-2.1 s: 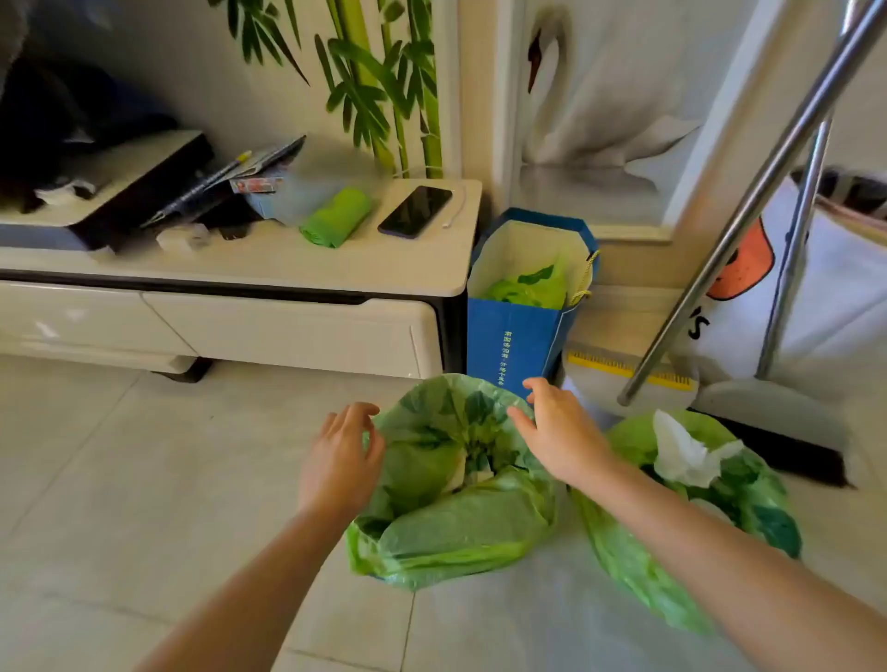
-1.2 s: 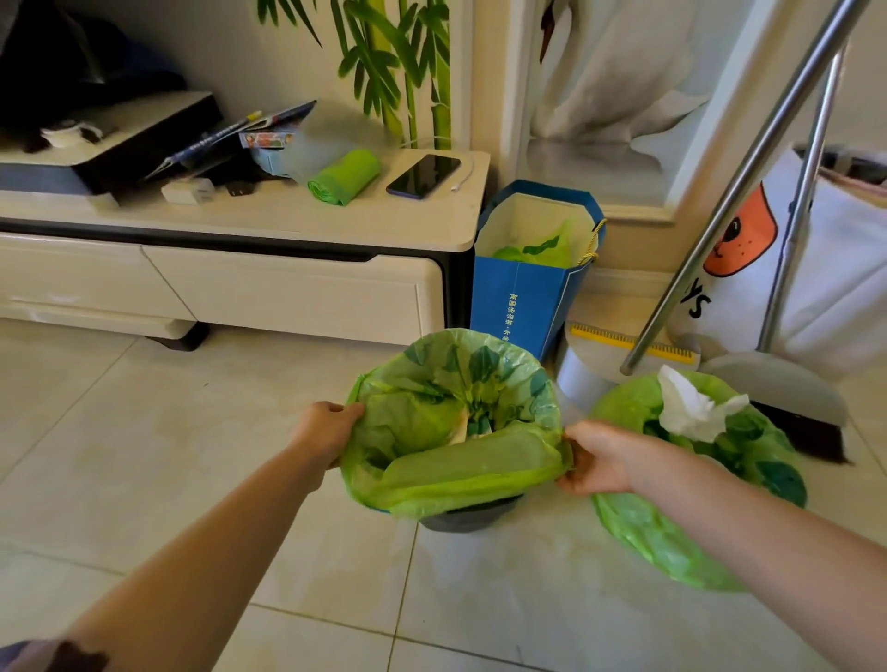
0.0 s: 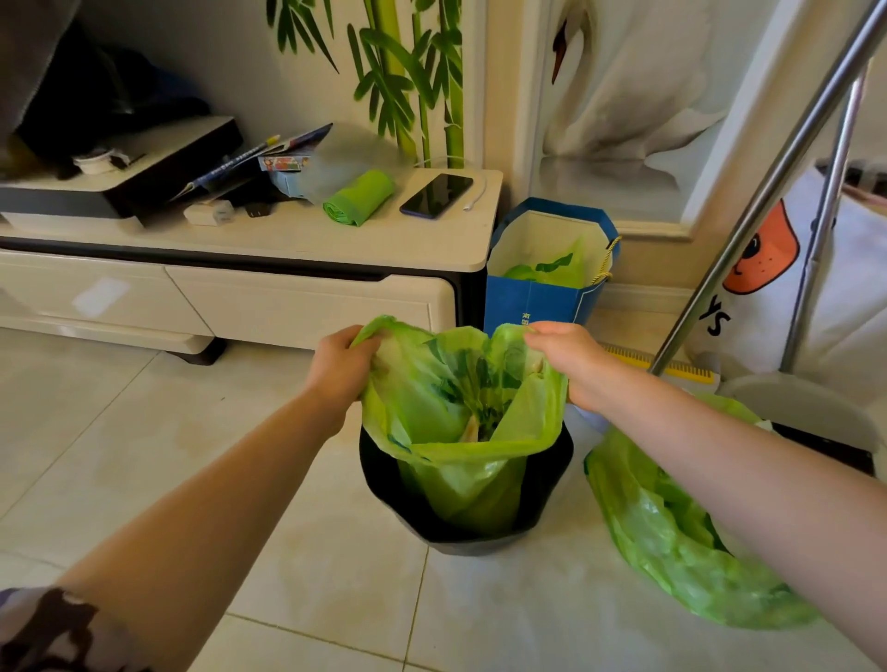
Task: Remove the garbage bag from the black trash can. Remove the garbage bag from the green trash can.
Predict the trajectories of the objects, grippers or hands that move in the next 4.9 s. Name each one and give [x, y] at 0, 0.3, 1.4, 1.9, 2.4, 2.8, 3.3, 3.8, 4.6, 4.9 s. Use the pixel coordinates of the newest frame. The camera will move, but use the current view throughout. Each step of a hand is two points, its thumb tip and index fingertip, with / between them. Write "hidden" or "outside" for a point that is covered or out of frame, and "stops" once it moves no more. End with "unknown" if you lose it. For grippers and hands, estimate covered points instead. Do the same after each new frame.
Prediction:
green drawstring garbage bag: [466, 418] [457, 413] [534, 484] [538, 652] [495, 615] [481, 591] [474, 583] [456, 566] [478, 596] [423, 547]
left hand: [375, 340]/[390, 341] [342, 332]/[355, 339] outside [349, 433]/[363, 444] [305, 543]/[306, 558] [249, 554]/[272, 535] [267, 539]/[265, 547] [302, 482]/[296, 482] [591, 466]/[585, 473] [714, 516]/[712, 521]
right hand: [525, 340]/[514, 335] [542, 325]/[521, 327] outside [693, 395]/[647, 404] [650, 521]/[639, 523] [671, 558]/[662, 524] [665, 553]/[668, 543] [616, 507]/[606, 483] [784, 500]/[772, 506] [849, 555]/[843, 555]

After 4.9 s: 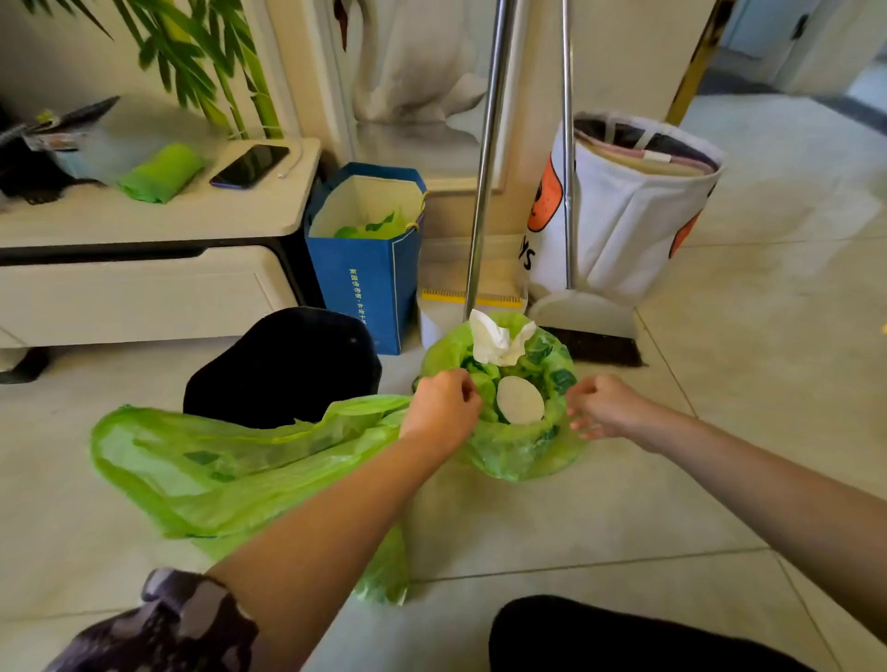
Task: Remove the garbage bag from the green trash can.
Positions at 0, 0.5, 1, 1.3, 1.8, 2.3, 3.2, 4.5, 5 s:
green lime-print drawstring garbage bag: [506, 399] [503, 399] [510, 406] [513, 388] [505, 372] [505, 373] [503, 360] [515, 368] [514, 373]
left hand: [469, 391]/[473, 396] [465, 409]/[448, 435] [490, 469]/[486, 464] [477, 422]/[475, 420] [425, 368]/[426, 376] [432, 378]/[431, 372] [389, 303]/[410, 283] [491, 320]/[491, 321] [474, 327]/[485, 337]
right hand: [569, 400]/[568, 401] [562, 447]/[570, 445] [569, 467]/[559, 459] [583, 428]/[573, 421] [587, 367]/[581, 393] [581, 371]/[585, 378] [610, 295]/[602, 301] [544, 326]/[554, 339] [526, 351]/[536, 353]

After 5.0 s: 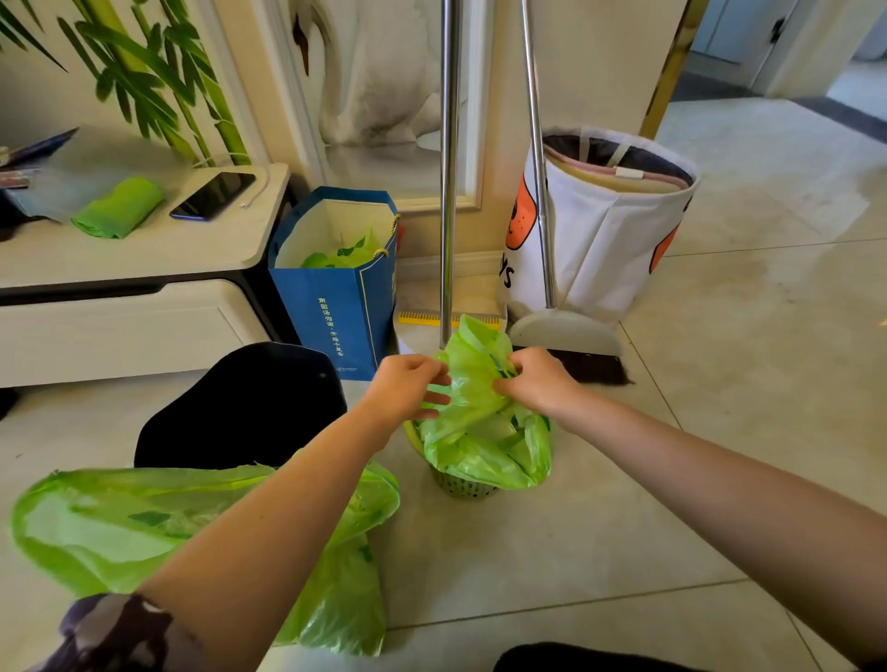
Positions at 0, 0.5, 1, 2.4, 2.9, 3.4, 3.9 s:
green lime-print drawstring garbage bag: [482, 409] [485, 400] [485, 349] [537, 536] [477, 630] [465, 622] [475, 613]
left hand: [437, 363]/[449, 373] [419, 443]/[409, 426] [416, 438]/[413, 424] [447, 491]/[451, 496] [404, 587]/[395, 611] [459, 515]/[461, 496] [479, 483]/[462, 498]
right hand: [493, 386]/[505, 386] [510, 366]/[528, 371] [498, 254]/[510, 267] [600, 210]/[593, 209] [530, 494]/[569, 491] [498, 519]/[488, 508] [516, 558]/[494, 495]

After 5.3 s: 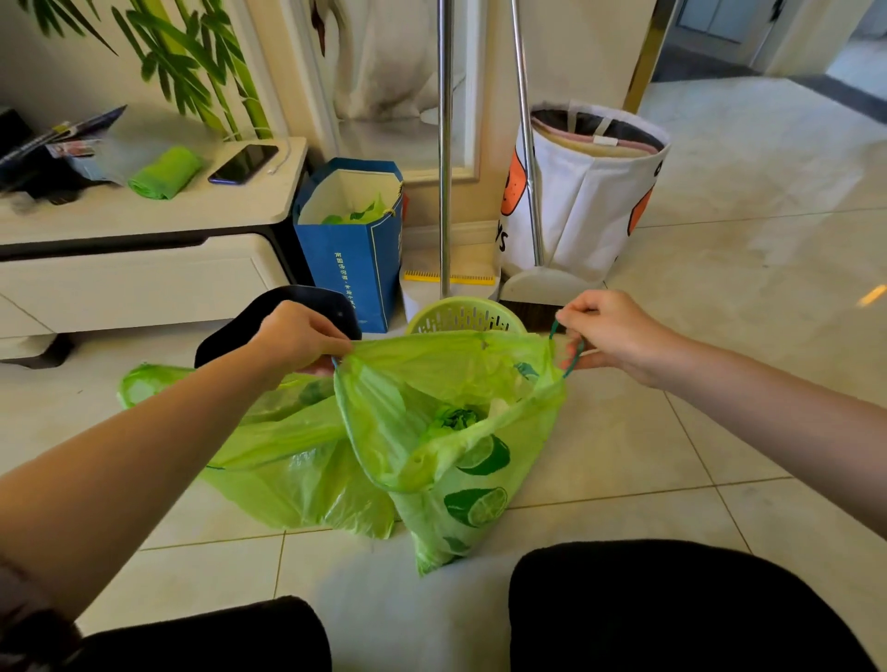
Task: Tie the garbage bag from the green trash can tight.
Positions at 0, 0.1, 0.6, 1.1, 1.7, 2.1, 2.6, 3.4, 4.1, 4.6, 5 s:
green lime-print drawstring garbage bag: [450, 436] [454, 438] [459, 439] [461, 452] [470, 465] [471, 466] [474, 472] [474, 472] [475, 483] [467, 476] [467, 477]
left hand: [349, 350]/[347, 349] [341, 352]/[331, 355] [312, 273]/[303, 289] [343, 281]/[332, 300] [462, 287]/[463, 274] [534, 403]/[511, 325] [505, 370]/[507, 381] [525, 366]/[515, 354] [497, 389]/[503, 414] [458, 353]/[484, 380] [469, 367]/[476, 399]
right hand: [560, 313]/[559, 323] [569, 312]/[569, 315] [589, 260]/[580, 251] [565, 270]/[559, 260] [471, 276]/[473, 277] [481, 243]/[479, 250] [528, 195]/[519, 199] [478, 182]/[487, 204] [537, 194]/[549, 196] [535, 297]/[529, 303] [452, 343]/[448, 361]

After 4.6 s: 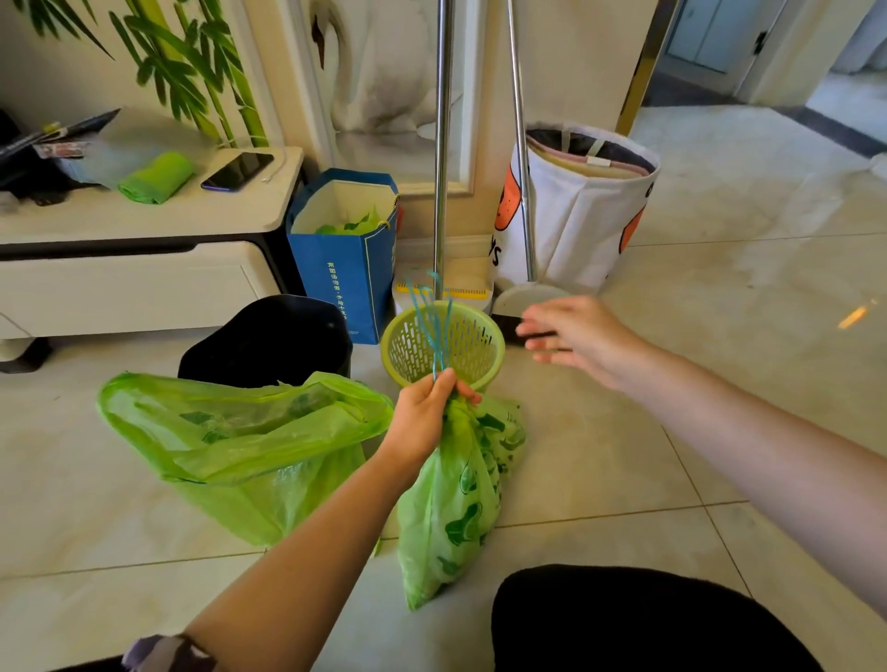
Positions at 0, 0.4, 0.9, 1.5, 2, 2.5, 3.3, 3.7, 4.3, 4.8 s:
left hand: [450, 370]/[476, 397] [461, 384]/[468, 416] [448, 388]/[467, 411] [440, 399]/[440, 397] [425, 381]/[430, 388] [446, 374]/[449, 400] [456, 367]/[463, 398] [443, 379]/[442, 382] [436, 380]/[436, 377] [427, 399]/[426, 389]
right hand: [528, 314]/[523, 320] [444, 358]/[440, 377] [449, 346]/[438, 359] [456, 379]/[457, 375] [450, 384]/[454, 384] [477, 367]/[477, 368] [464, 355]/[474, 385] [473, 376]/[464, 381] [436, 389]/[438, 386] [439, 402]/[439, 398]

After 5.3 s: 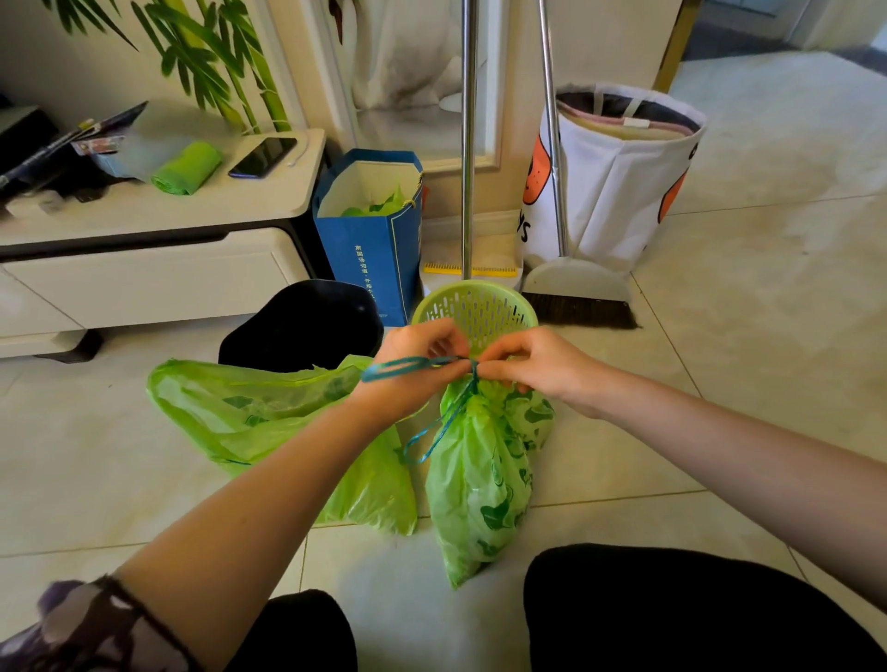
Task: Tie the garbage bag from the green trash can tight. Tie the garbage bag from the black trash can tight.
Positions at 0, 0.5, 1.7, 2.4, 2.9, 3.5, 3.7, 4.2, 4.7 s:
green drawstring garbage bag: [284, 427] [284, 427] [284, 427] [284, 427] [254, 430] [235, 432] [217, 434] [243, 454] [227, 451]
left hand: [469, 362]/[463, 356] [472, 366]/[465, 364] [381, 405]/[377, 416] [266, 405]/[273, 402] [194, 406]/[144, 390] [162, 431]/[158, 424] [141, 403]/[139, 396] [214, 472]/[213, 486] [180, 479]/[187, 477]
right hand: [474, 368]/[472, 368] [475, 348]/[522, 350] [543, 356]/[550, 359] [445, 336]/[449, 345] [377, 380]/[404, 373] [369, 336]/[382, 339] [369, 352]/[372, 361] [337, 384]/[363, 378] [334, 362]/[345, 365]

